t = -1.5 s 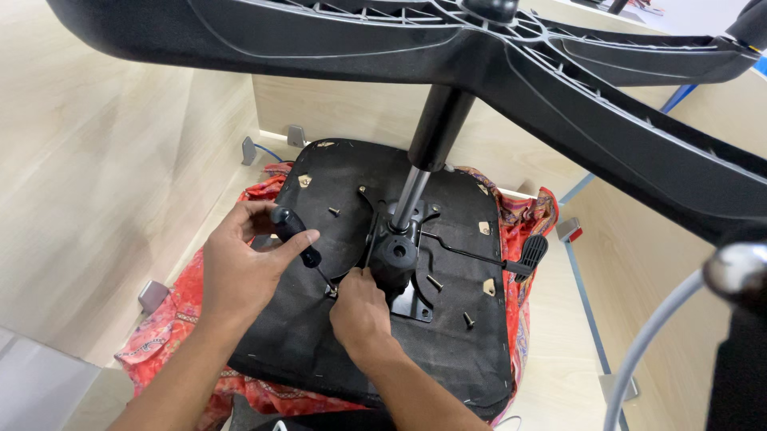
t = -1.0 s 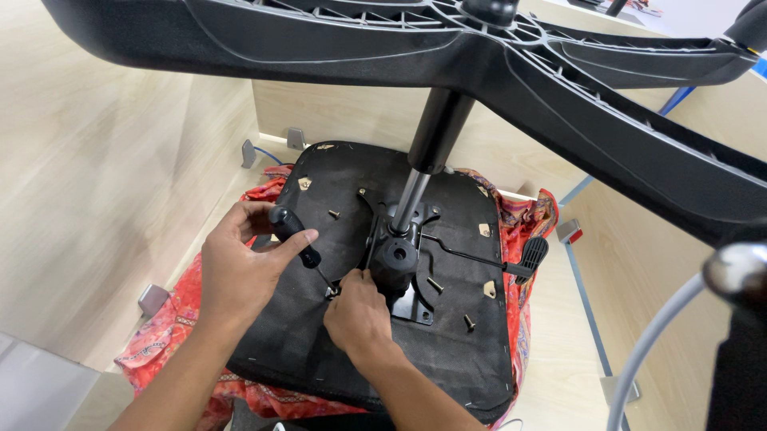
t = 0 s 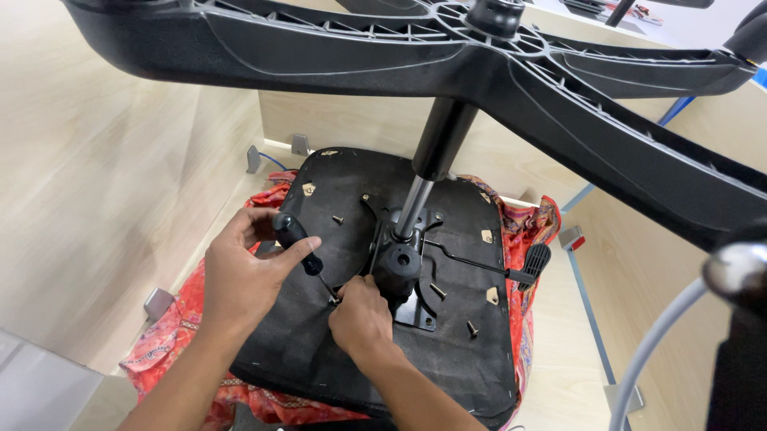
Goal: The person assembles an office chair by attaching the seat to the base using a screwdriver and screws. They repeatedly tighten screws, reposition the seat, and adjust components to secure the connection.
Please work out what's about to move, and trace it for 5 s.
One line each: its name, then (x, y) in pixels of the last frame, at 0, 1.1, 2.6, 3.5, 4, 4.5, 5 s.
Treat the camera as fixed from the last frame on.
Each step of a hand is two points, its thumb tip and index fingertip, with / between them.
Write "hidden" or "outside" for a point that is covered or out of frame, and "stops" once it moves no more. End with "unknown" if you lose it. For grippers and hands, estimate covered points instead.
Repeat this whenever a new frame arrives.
black-handled screwdriver: (307, 256) (273, 248) (314, 225) (311, 196) (305, 197) stops
metal screw: (336, 298) hidden (445, 293) stops
black five-legged chair base: (490, 36) (490, 36) (490, 36) (506, 34) (522, 40) (528, 45) (528, 45)
left hand: (316, 241)/(285, 222) (267, 226)/(235, 215) (286, 100)/(260, 77) (253, 28)/(258, 42) outside/(268, 14) (281, 148)/(295, 140) (296, 175)/(310, 166)
right hand: (344, 308)/(344, 294) (383, 326)/(384, 316) (303, 231)/(318, 199) (301, 199)/(316, 179) (296, 201)/(310, 185) stops

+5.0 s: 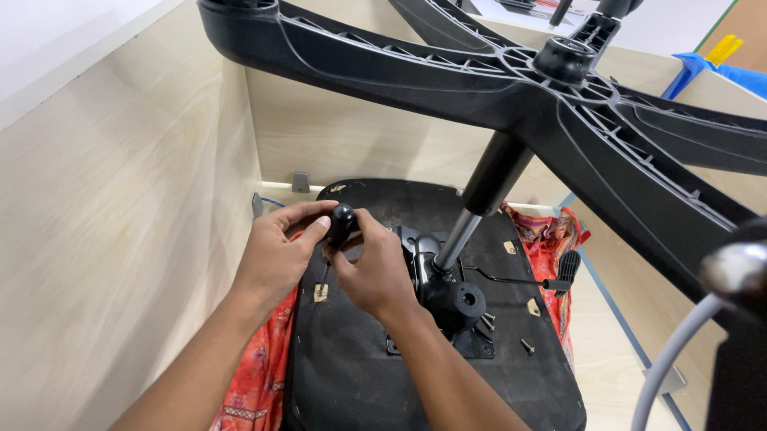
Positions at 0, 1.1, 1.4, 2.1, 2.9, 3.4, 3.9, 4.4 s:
black-handled screwdriver: (334, 243) (331, 248) (330, 246) (318, 249) (327, 248) stops
left hand: (326, 219)/(336, 207) (335, 227)/(335, 203) (337, 226)/(337, 202) (327, 225)/(309, 213) (321, 223)/(334, 199) stops
right hand: (325, 248)/(337, 227) (326, 239)/(328, 223) (325, 239)/(326, 224) (313, 239)/(327, 212) stops

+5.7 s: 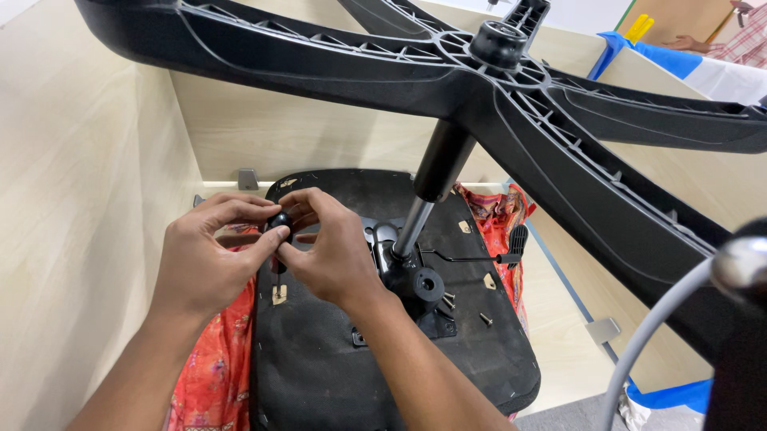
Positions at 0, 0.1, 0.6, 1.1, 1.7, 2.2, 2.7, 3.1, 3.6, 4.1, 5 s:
left hand: (280, 228)/(277, 211) (279, 227)/(273, 216) (281, 233)/(258, 224) (275, 235)/(282, 199) (260, 235)/(269, 187) (267, 239)/(264, 184) (269, 227)/(277, 188) (259, 221)/(282, 188) (244, 210)/(277, 186) (238, 207)/(273, 187) (258, 237)/(275, 193)
right hand: (276, 238)/(282, 206) (274, 238)/(283, 207) (268, 242)/(278, 217) (271, 237)/(280, 216) (262, 250)/(257, 200) (263, 252)/(255, 206) (262, 243)/(259, 205) (266, 234)/(264, 204) (257, 230)/(258, 204) (247, 237)/(248, 218) (264, 225)/(268, 200)

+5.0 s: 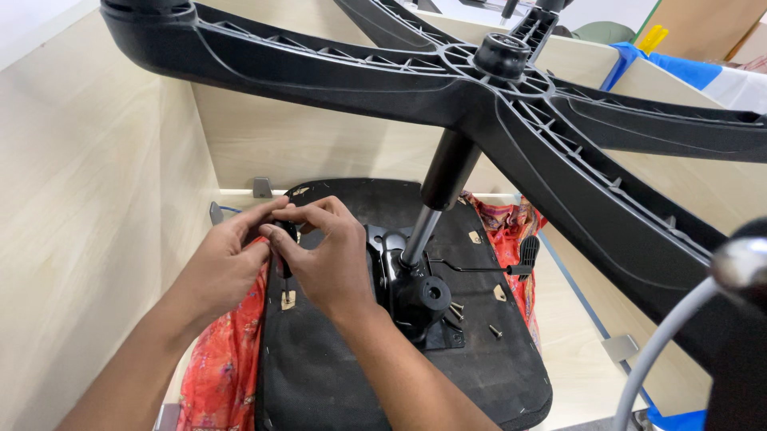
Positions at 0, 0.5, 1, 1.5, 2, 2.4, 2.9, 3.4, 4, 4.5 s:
left hand: (269, 243)/(286, 202) (293, 254)/(293, 195) (281, 249)/(281, 204) (281, 250)/(274, 222) (279, 252)/(266, 231) (282, 246)/(272, 230) (277, 253)/(257, 237) (282, 242)/(286, 207) (266, 254)/(262, 229) (273, 259)/(269, 235)
right hand: (273, 231)/(278, 207) (275, 227)/(275, 203) (276, 226)/(269, 200) (271, 231)/(270, 203) (261, 240)/(266, 207) (266, 230)/(269, 208) (257, 242)/(258, 217) (262, 237)/(265, 205) (265, 240)/(270, 215) (258, 246)/(259, 223)

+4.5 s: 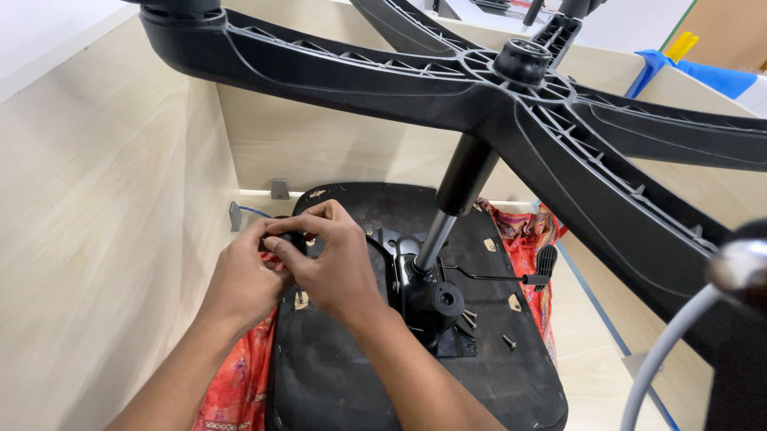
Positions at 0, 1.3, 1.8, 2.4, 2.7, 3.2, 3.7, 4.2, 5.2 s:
left hand: (291, 260)/(288, 236) (303, 254)/(306, 220) (311, 248)/(311, 215) (296, 251)/(289, 228) (297, 246)/(296, 225) (295, 248)/(289, 231) (303, 250)/(287, 236) (304, 238)/(308, 212) (287, 255)/(280, 235)
right hand: (277, 247)/(279, 224) (283, 239)/(278, 215) (294, 231)/(291, 209) (281, 235)/(280, 220) (296, 225)/(291, 205) (284, 231)/(284, 208) (282, 236)/(286, 211) (289, 231)/(292, 199) (277, 235)/(277, 213)

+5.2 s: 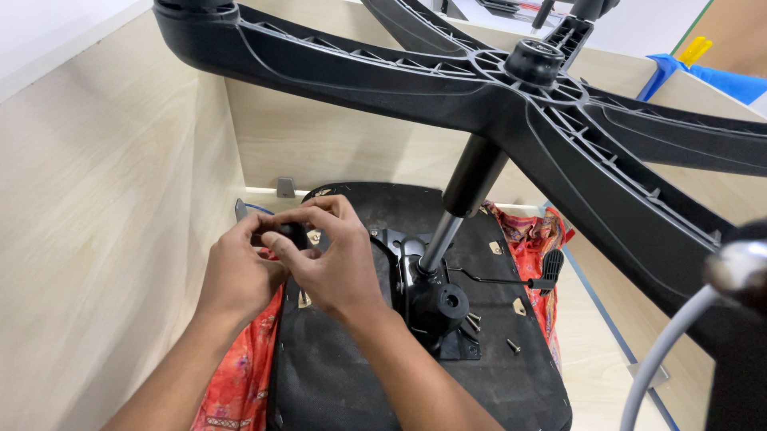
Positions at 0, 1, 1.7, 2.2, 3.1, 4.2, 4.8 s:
left hand: (289, 256)/(282, 236) (298, 250)/(297, 224) (309, 244)/(304, 213) (316, 242)/(315, 207) (304, 246)/(299, 219) (308, 240)/(309, 207) (301, 251)/(290, 226)
right hand: (279, 235)/(280, 213) (284, 224)/(285, 204) (288, 232)/(289, 208) (305, 222)/(302, 197) (298, 224)/(291, 198) (293, 226)/(293, 200) (289, 227)/(292, 204)

